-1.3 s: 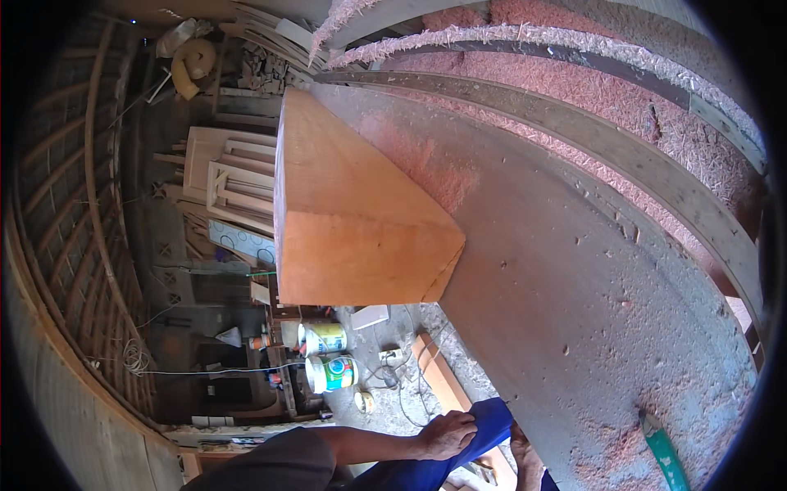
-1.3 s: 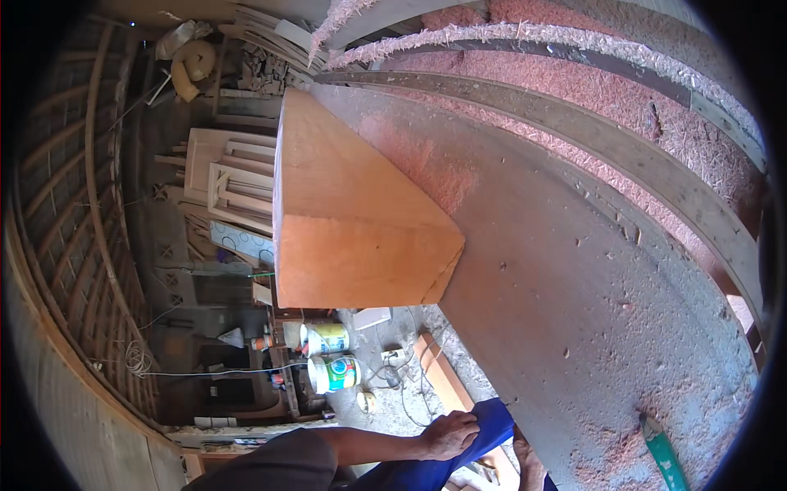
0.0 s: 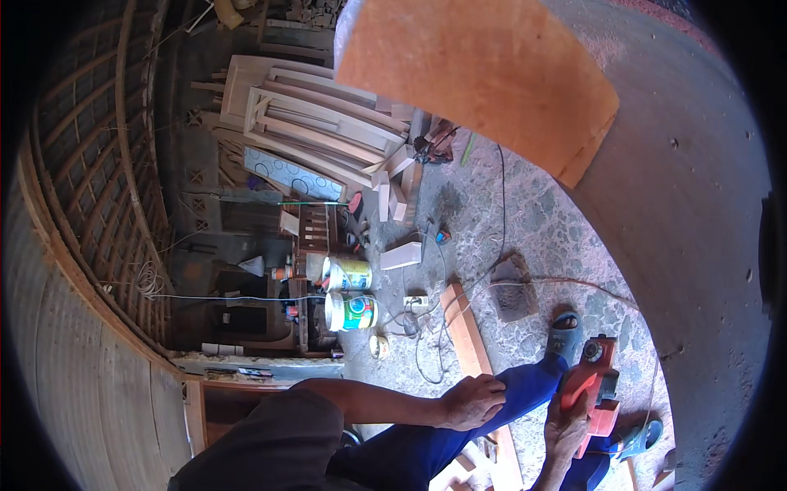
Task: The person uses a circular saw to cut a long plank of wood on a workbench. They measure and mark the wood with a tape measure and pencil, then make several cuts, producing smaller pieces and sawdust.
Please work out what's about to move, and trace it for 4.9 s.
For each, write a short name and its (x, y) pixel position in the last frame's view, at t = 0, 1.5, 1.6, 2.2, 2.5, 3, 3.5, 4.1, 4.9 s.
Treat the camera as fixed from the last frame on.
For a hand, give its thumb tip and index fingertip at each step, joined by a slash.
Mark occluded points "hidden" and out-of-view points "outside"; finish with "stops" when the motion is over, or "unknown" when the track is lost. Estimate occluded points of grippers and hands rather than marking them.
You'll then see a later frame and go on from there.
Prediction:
red electric planer: (593, 393) (510, 415) (490, 424) hidden (643, 26) (611, 4) outside (412, 1) (301, 10)
left hand: (495, 408)/(499, 402) (502, 389)/(506, 385) (501, 384)/(505, 382) outside/(479, 144) (473, 20)/(450, 156) outside/(438, 141) outside/(409, 104) (375, 27)/(428, 73) (577, 306)/(581, 307)
right hand: (554, 397)/(581, 385) (459, 448)/(505, 437) (433, 461)/(484, 452) unknown

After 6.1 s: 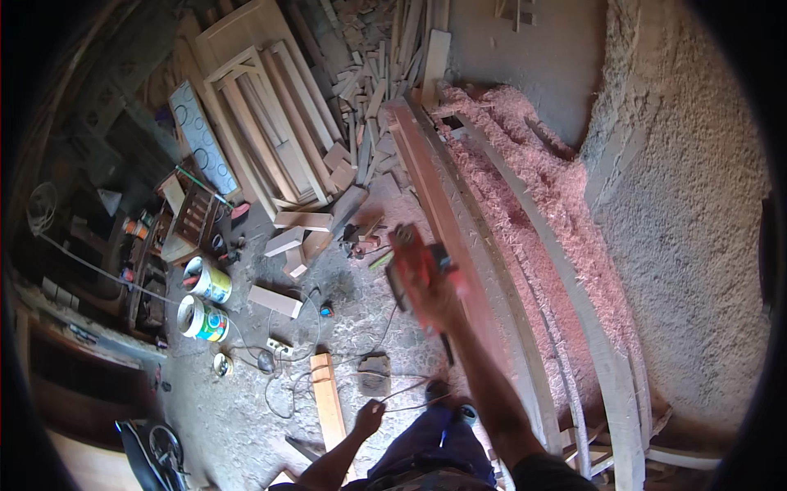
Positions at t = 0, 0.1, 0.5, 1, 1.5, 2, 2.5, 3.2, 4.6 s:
red electric planer: (418, 270) (396, 321) (389, 417) (384, 403) (387, 393) (383, 386) (386, 385) (383, 370) hidden
left hand: (385, 405)/(380, 406) (361, 422)/(358, 423) (295, 478)/(295, 480) (355, 469)/(353, 466) (366, 456)/(360, 444) (361, 460)/(361, 459) outside (366, 463)/(358, 455) (440, 320)/(439, 324)
right hand: (411, 275)/(423, 251) (385, 321)/(397, 298) (368, 407)/(376, 414) (377, 397)/(381, 399) (382, 391)/(385, 391) (379, 388)/(384, 386) (382, 385)/(386, 378) (383, 374)/(385, 374) (483, 359)/(508, 335)

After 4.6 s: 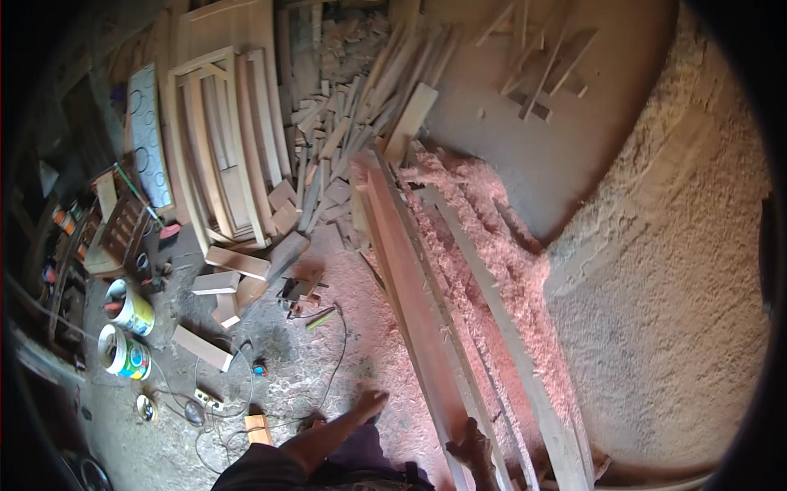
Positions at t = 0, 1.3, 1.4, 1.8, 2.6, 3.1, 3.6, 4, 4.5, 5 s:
long reddish wooden plank: (421, 319) (577, 373) (546, 478) (436, 401) (416, 335) (418, 326) (413, 327) (411, 320) (390, 284) (386, 276)
left hand: (389, 397)/(387, 400) (509, 418)/(493, 394) (531, 463)/(514, 434) (461, 449)/(451, 416) (432, 366)/(448, 346) (408, 327)/(402, 336) (401, 319)/(395, 327) (399, 317)/(390, 326) (394, 199)/(386, 187) (399, 194)/(400, 183)
right hand: (449, 444)/(470, 421) (443, 476)/(483, 448) outside outside (488, 464)/(502, 475) (499, 453)/(513, 462) (487, 457)/(500, 467) (491, 452)/(504, 460) (407, 315)/(422, 309) (402, 313)/(416, 309)

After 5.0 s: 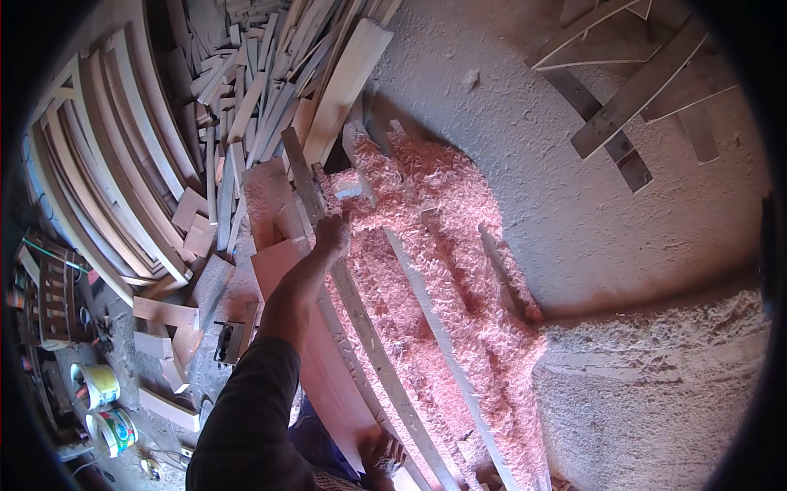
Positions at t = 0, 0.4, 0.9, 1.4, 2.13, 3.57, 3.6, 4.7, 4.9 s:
long reddish wooden plank: (341, 393) (335, 383) (328, 381) (328, 387) (326, 378) (310, 356) stops
thin pale wooden strip: (348, 209) (372, 195) (324, 223) (305, 228) (329, 239) (347, 233) stops
long grey sawdust-covered beam: (453, 362) (453, 362) (453, 362) (453, 362) (453, 362) (442, 316) (443, 317) (420, 314) (433, 318)
left hand: (346, 234)/(345, 213) (324, 215)/(325, 214) (271, 254)/(274, 248) (247, 258)/(247, 254) (261, 258)/(269, 261) (279, 253)/(259, 241) (290, 254)/(270, 235) (308, 263)/(305, 247) (310, 264)/(307, 250)
right hand: (367, 437)/(383, 427) (373, 436)/(389, 427) (335, 431)/(360, 402) (335, 432)/(351, 394) (331, 427)/(348, 388) (406, 314)/(423, 288) (413, 307)/(431, 280) (414, 269)/(433, 244) (426, 266)/(440, 238)

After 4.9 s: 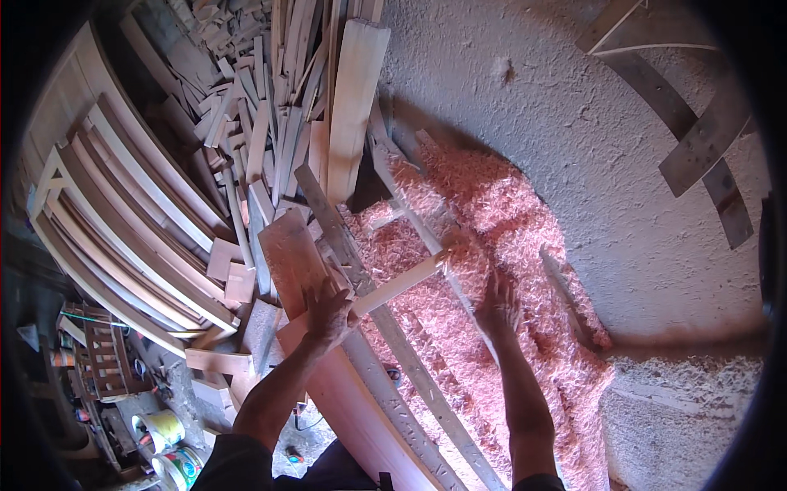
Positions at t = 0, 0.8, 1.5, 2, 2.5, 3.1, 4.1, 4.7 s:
long reddish wooden plank: (357, 420) (357, 420) (367, 428) (370, 427) outside outside outside outside
long grey sawdust-covered beam: (494, 344) (509, 342) outside stops
left hand: (353, 319)/(347, 304) (322, 294)/(303, 271) (305, 315)/(312, 327) (310, 304)/(313, 316) (403, 433)/(405, 413) outside outside outside
right hand: (482, 302)/(495, 269) (492, 290)/(505, 262) (431, 436)/(450, 413) (413, 451)/(427, 431) outside outside outside outside

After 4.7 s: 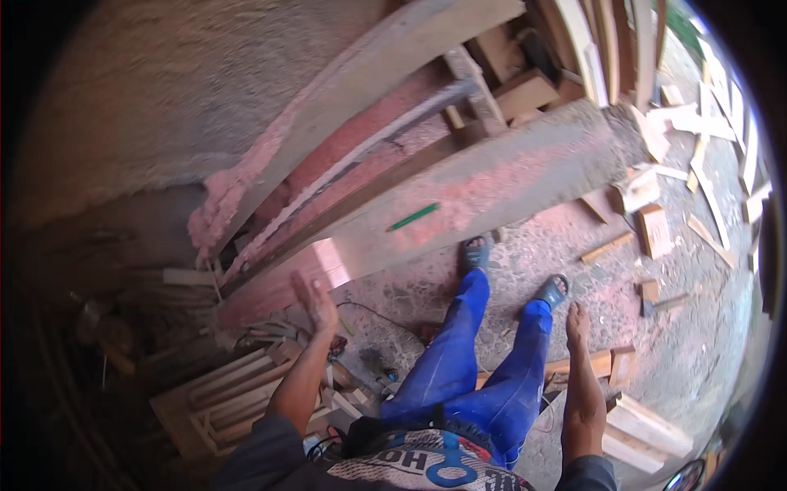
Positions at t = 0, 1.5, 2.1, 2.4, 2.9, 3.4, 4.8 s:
long reddish wooden plank: (280, 282) (277, 292) (272, 293) (274, 296) (278, 298) (272, 300) (283, 288)
short pale wooden stick: hidden (514, 163) (329, 190) (334, 191) (337, 202) (328, 207) (307, 211)
left hand: (318, 279)/(298, 268) (351, 275)/(353, 279) (373, 251)/(372, 250) (378, 246)/(357, 268) (377, 256)/(368, 273) (345, 286)/(373, 268) (339, 302)/(367, 283)
right hand: (575, 304)/(574, 304) (544, 239)/(555, 197) (362, 187)/(362, 173) (363, 162)/(355, 161) (361, 171)/(350, 173) (333, 166)/(325, 172) (356, 203)/(344, 191)

